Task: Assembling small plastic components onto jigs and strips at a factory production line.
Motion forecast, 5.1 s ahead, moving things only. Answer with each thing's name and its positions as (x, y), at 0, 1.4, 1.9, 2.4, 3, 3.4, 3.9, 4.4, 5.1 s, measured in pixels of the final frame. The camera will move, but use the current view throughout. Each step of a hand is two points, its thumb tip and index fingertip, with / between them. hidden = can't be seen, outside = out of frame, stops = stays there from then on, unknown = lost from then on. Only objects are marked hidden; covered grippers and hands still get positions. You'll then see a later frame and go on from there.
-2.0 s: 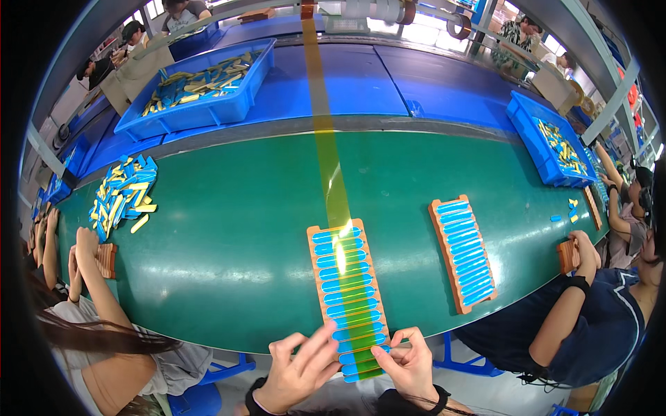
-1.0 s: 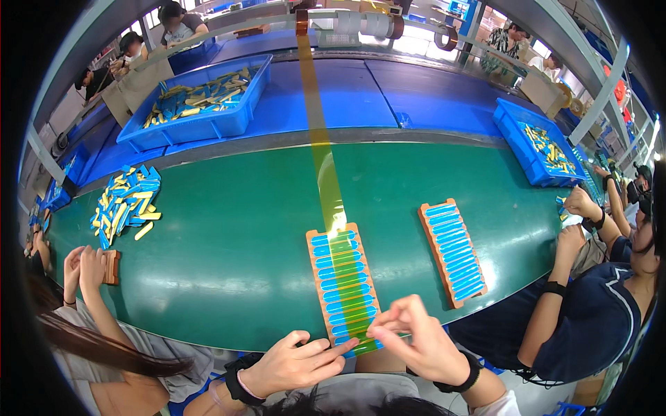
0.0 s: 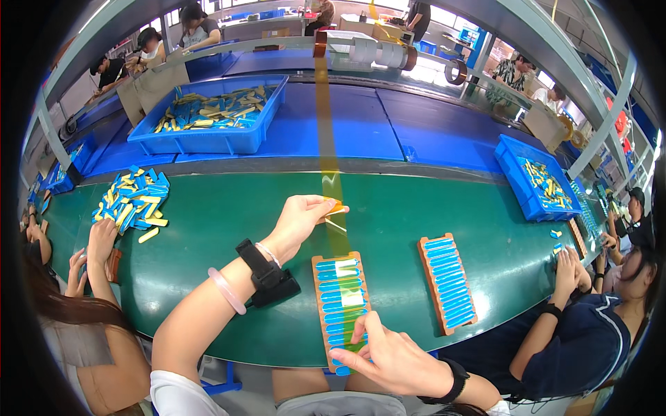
amber tape strip with blue plastic pieces: (349, 291) (387, 283) (358, 297) (358, 297) (276, 298) (309, 300) (352, 321) (359, 327) (351, 320)
orange grooved jig tray: (342, 310) (342, 310) (271, 266) (206, 192) stops
orange grooved jig tray: (447, 283) (447, 283) (447, 283) (447, 283) (351, 290) (329, 286) (329, 286) (329, 288) (352, 311)
left hand: (334, 200)/(342, 206) (327, 246)/(341, 233) (243, 274)/(280, 243) (294, 251)/(280, 222) (261, 253)/(271, 253) (298, 266)/(298, 268) (352, 362)/(348, 355) (325, 346)/(307, 319) (337, 376)/(326, 350)
right hand: (336, 362)/(363, 337) (426, 244)/(402, 224) (424, 305)/(448, 250) (447, 344)/(488, 294) (342, 351)/(392, 298) (333, 281)/(334, 266) (367, 358)/(359, 353) (370, 384)/(371, 379) (376, 370)/(392, 361)

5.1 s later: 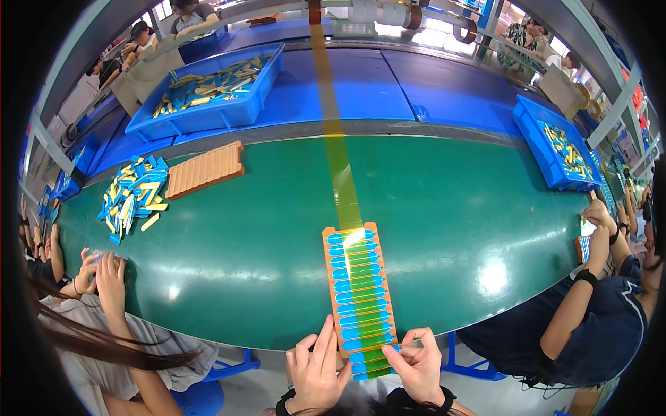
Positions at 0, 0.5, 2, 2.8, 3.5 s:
amber tape strip with blue plastic pieces: (362, 296) (362, 300) (362, 278) (358, 277) (360, 283)
left hand: (347, 359)/(333, 331) (343, 358)/(336, 335) (298, 288)/(331, 269) (338, 165)/(337, 169) (347, 177)/(355, 183)
right hand: (388, 352)/(405, 343) (388, 350)/(408, 343) (368, 339)/(390, 326) (357, 349)/(380, 330) (344, 236)/(359, 222)

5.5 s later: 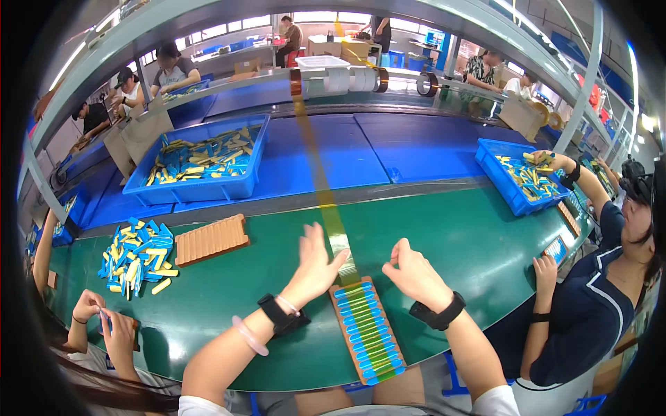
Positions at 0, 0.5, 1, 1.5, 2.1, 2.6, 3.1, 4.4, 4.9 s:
amber tape strip with blue plastic pieces: (362, 317) (346, 324) (329, 310) (341, 309) (350, 319) (359, 343) (365, 344) (361, 348) (357, 341)
orange grooved jig tray: (366, 331) (378, 333) (437, 256) (485, 206) (478, 203) stops
left hand: (338, 244)/(325, 237) (316, 266)/(328, 260) (315, 284)/(320, 276) (333, 284)/(340, 280) (327, 282)/(336, 285) (360, 372)/(360, 370) (351, 394)/(357, 403) (338, 372)/(340, 366) (363, 374)/(358, 368)
right hand: (382, 265)/(395, 258) (343, 303)/(356, 270) (397, 275)/(373, 252) (451, 221)/(446, 210) (341, 277)/(338, 286) (375, 370)/(371, 371) (376, 364)/(376, 363) (378, 369)/(379, 370) (381, 365)/(374, 368)

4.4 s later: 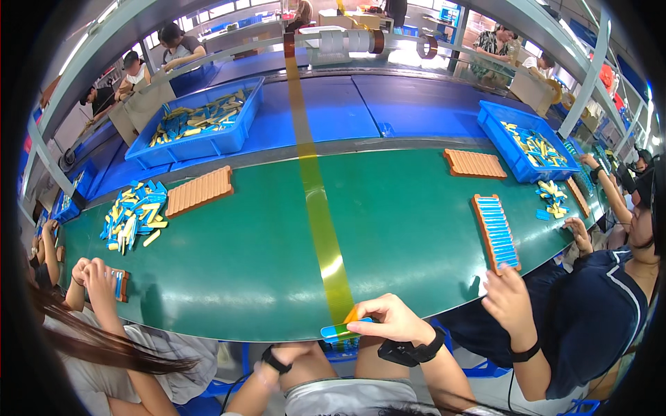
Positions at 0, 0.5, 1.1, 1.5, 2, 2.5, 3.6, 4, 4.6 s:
amber tape strip with blue plastic pieces: (340, 307) (337, 299) (317, 306) (300, 311) (263, 314) (354, 304) (341, 287) (341, 285) (337, 269)
orange grooved jig tray: (495, 233) (495, 233) (495, 233) (428, 258) (307, 276) (308, 284) (335, 273) stops
left hand: (324, 337)/(327, 331) (336, 333)/(332, 325) (323, 334)/(317, 330) (303, 345)/(298, 340) (244, 343)/(251, 346) (316, 355)/(272, 299) (323, 341)/(343, 325) (318, 337)/(339, 317) (315, 336)/(339, 316)
right hand: (352, 330)/(354, 331) (355, 325)/(350, 328) (438, 307)/(488, 276) (418, 322)/(469, 273) (313, 353)/(342, 310) (368, 338)/(365, 331) (364, 330)/(377, 321) (386, 325)/(395, 318) (342, 302)/(355, 290)

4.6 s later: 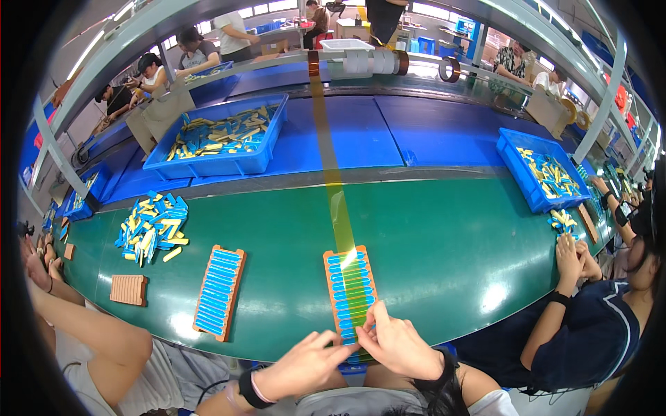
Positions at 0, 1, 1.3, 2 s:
left hand: (334, 360)/(357, 343) (344, 218)/(349, 220) (346, 224)/(350, 229) (346, 221)/(345, 228)
right hand: (361, 331)/(374, 320) (349, 277)/(361, 265) (345, 248)/(357, 243) (396, 255)/(406, 242)

